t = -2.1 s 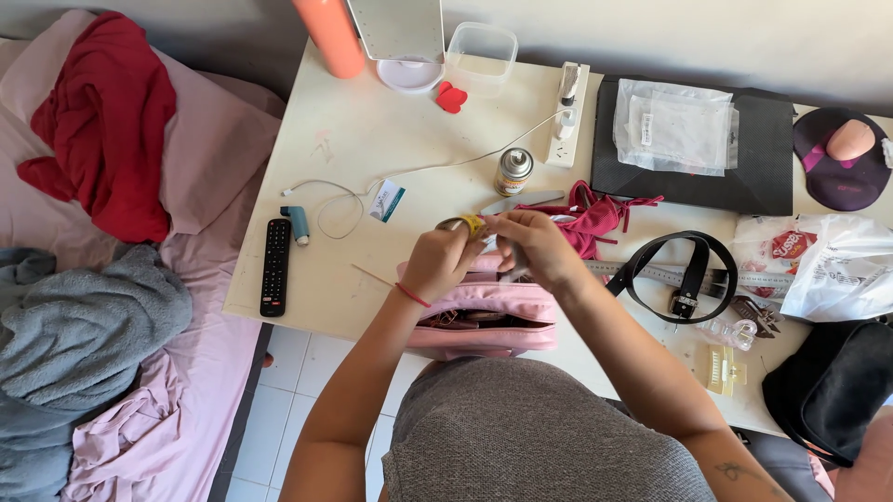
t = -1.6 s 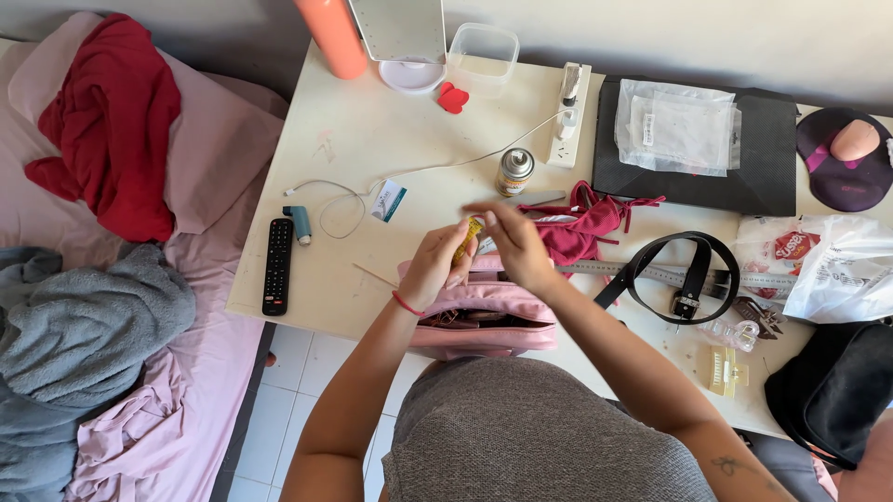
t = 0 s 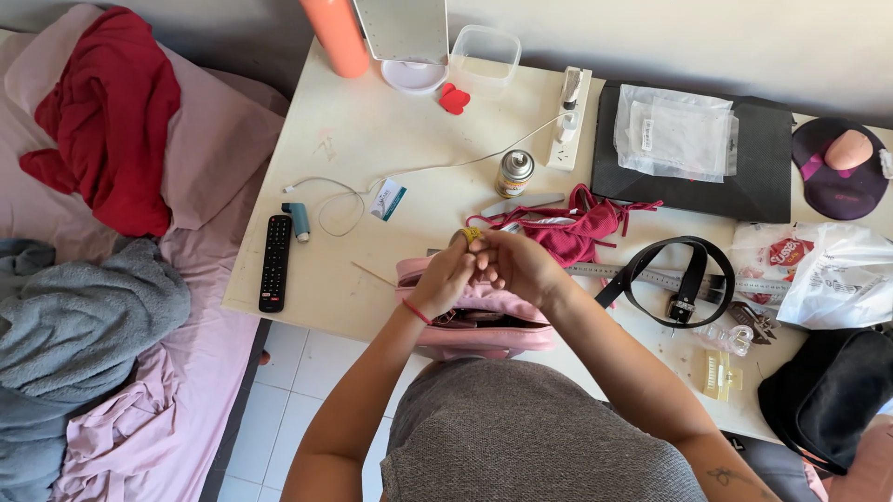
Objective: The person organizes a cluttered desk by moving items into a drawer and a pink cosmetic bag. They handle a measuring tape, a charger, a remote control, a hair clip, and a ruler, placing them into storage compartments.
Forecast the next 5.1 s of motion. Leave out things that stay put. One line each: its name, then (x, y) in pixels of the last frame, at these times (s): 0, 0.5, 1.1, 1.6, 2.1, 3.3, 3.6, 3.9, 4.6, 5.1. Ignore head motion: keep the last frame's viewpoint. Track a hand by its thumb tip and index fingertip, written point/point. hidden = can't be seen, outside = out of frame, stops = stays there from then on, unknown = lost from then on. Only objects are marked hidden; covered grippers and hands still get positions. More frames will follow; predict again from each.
yellow measuring tape: (472, 237) (467, 270) (436, 292) (433, 307) (474, 366) (454, 423) (459, 449) (458, 454) (411, 423) (420, 407)
wooden desk drawer: hidden hidden hidden hidden hidden hidden (382, 337) (377, 347) (368, 376) (344, 393)
left hand: (471, 251)/(483, 255) (474, 275)/(483, 286) (440, 294)/(438, 293) (417, 327)/(417, 318) (346, 365)/(349, 360) (349, 321)/(376, 322) (347, 328)/(374, 330) (334, 351)/(363, 354) (331, 408)/(345, 420) (308, 421)/(314, 425)
right hand: (485, 232)/(472, 247) (462, 256)/(454, 239) (444, 272)/(435, 284) (426, 300)/(420, 303) (466, 349)/(455, 349) (453, 406)/(444, 406) (464, 428)/(451, 429) (453, 436)/(448, 440) (397, 438)/(412, 424) (406, 413)/(424, 402)

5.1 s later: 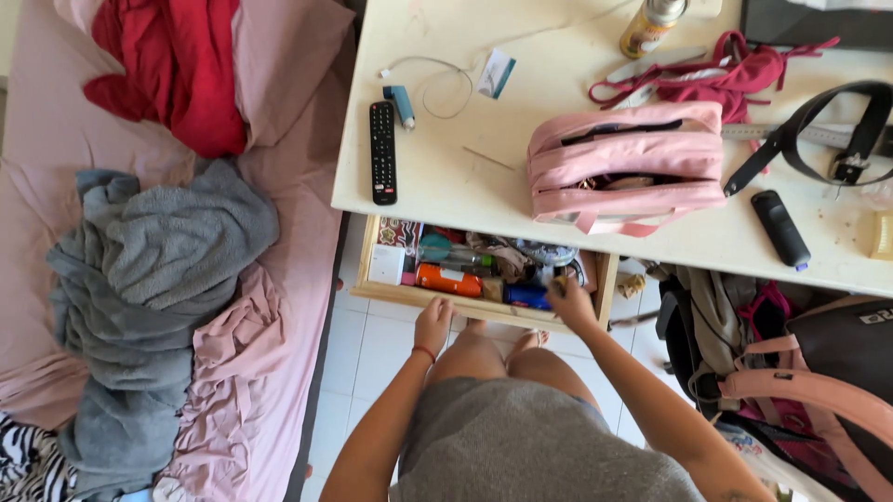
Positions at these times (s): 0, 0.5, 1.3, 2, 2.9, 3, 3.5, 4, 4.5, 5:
yellow measuring tape: (557, 289) (566, 275) (580, 254) (591, 252) hidden hidden hidden hidden hidden hidden
pink cosmetic bag: (627, 165) (627, 165) (627, 165) (627, 165) (627, 165) (627, 165) (627, 165) (631, 153) (623, 170) (635, 145)
left hand: (453, 302)/(454, 308) (465, 283)/(462, 293) (463, 292)/(456, 319) (454, 297)/(464, 310) (460, 201)/(478, 216) (459, 199)/(475, 212) (516, 184)/(517, 189) (592, 124)/(550, 115) (593, 109)/(550, 101) (587, 113)/(551, 96)
right hand: (544, 294)/(557, 285) (569, 262)/(590, 256) (561, 268)/(586, 258) (592, 305)/(636, 316) (651, 241)/(604, 228) (649, 232)/(602, 221) (669, 230)/(652, 239) (739, 125)/(717, 137) (707, 183)/(694, 198) (726, 147)/(739, 134)

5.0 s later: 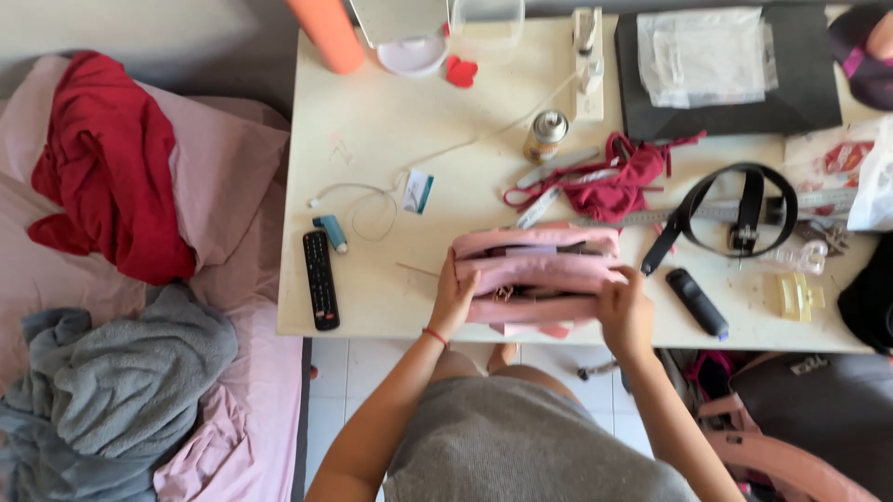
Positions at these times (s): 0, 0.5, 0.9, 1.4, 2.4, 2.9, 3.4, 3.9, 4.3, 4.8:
white charger with cable: (590, 75) (590, 75) (590, 75) (590, 75) (590, 75) (590, 75) (590, 75) (593, 66) (593, 68) (583, 35)
left hand: (480, 269)/(452, 244) (402, 268)/(441, 251) (412, 263)/(429, 250) (482, 266)/(447, 233) (481, 283)/(438, 238) (455, 296)/(455, 269) (459, 208)/(424, 173) (474, 190)/(444, 164) (473, 188)/(446, 166) (460, 156)/(449, 146)
right hand: (609, 283)/(619, 269) (441, 292)/(438, 277) (470, 276)/(463, 261) (618, 249)/(611, 256) (454, 267)/(453, 268) (406, 264)/(432, 266) (591, 75)/(636, 29) (579, 68)/(606, 20) (580, 67)/(595, 41) (568, 35)/(590, 13)

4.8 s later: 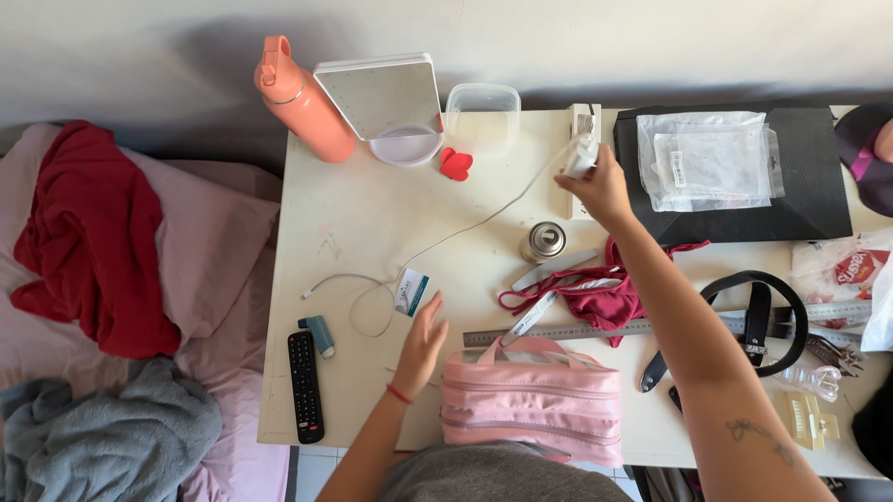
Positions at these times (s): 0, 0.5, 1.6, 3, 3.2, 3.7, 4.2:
white charger with cable: (580, 158) (431, 272) (340, 372) (334, 303) (344, 333) (365, 336) (375, 317)
left hand: (447, 320)/(436, 293) (398, 261)/(411, 251) (294, 413)/(343, 380) (316, 345)/(271, 292) (317, 344)/(300, 297) (324, 353)/(343, 306) (328, 343)/(344, 304)
right hand: (564, 179)/(587, 158) (422, 308)/(433, 267) (324, 369)/(340, 362) (358, 428)/(362, 420) (360, 414)/(358, 407) (376, 362)/(378, 363) (381, 378)/(381, 369)

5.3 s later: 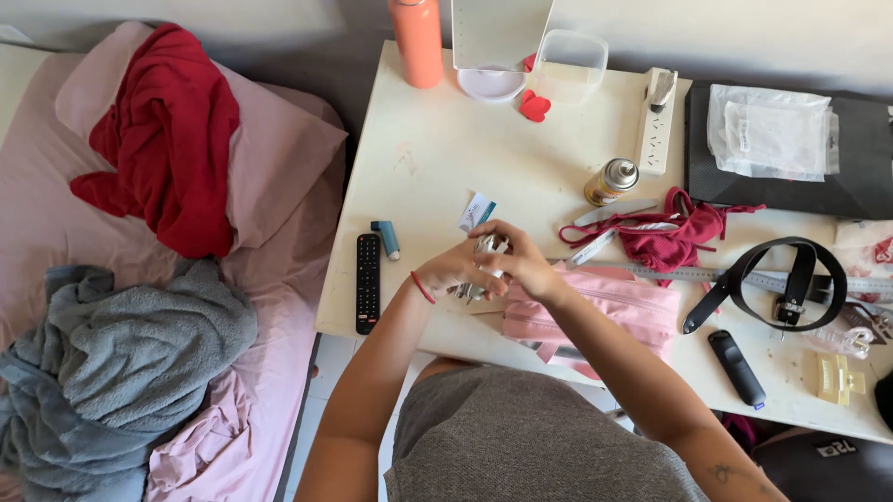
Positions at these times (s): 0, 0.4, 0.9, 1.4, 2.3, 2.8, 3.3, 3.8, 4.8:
white charger with cable: (484, 261) (453, 287) (327, 300) (329, 241) (386, 187) (388, 193) (375, 230) (377, 289) (356, 417)
blue inhaler: (386, 237) (386, 237) (386, 237) (389, 217) (476, 83) (490, 87) (490, 87) (490, 87) hidden
left hand: (505, 291)/(507, 267) (464, 299)/(467, 291) (368, 300)/(360, 294) (365, 244)/(360, 246) (411, 197)/(405, 201) (410, 203)/(409, 203) (406, 236)/(395, 232) (406, 287)/(400, 275) (378, 400)/(371, 384)
right hand: (471, 259)/(467, 231) (440, 285)/(455, 271) (376, 242)/(395, 229) (382, 225)/(397, 215) (486, 76)/(480, 69) (493, 89)/(485, 77) (477, 229)/(470, 213) (450, 378)/(443, 376) (490, 344)/(475, 339)

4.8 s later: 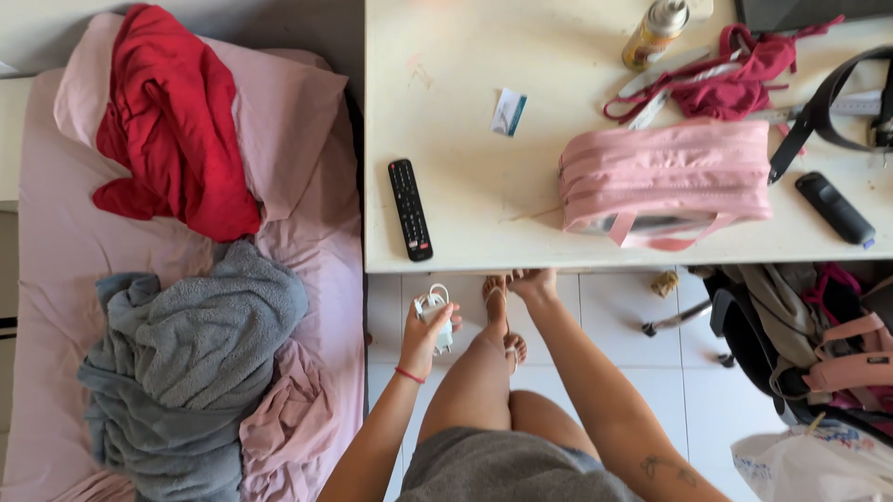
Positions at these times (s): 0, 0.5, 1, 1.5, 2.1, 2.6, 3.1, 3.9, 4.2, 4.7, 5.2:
wooden desk drawer: hidden (535, 280) (537, 311) stops
white charger with cable: (437, 318) (435, 318) (455, 336) (518, 338) (599, 293) (593, 300) (587, 296) stops
white and teal card: (508, 112) (508, 112) (508, 112) (508, 112) (508, 112) (508, 112) (508, 112) (506, 110) (506, 118) (457, 196) (450, 280)
left hand: (452, 305)/(439, 296) (456, 311)/(438, 298) (474, 337)/(457, 328) (525, 329)/(526, 326) (513, 343)/(500, 322) (512, 356)/(498, 336) (500, 344)/(489, 324) (454, 331)/(453, 316) (418, 332)/(418, 321) (402, 322)/(402, 313) (398, 335)/(397, 327)
right hand: (549, 242)/(531, 245) (561, 290)/(532, 290) (559, 342)/(533, 350) (510, 351)/(523, 320) (595, 303)/(587, 288) (579, 341)/(582, 291) (578, 314)/(587, 278) (496, 136)/(498, 125) (489, 129)/(510, 96) (461, 178)/(460, 177) (452, 286)/(458, 285)

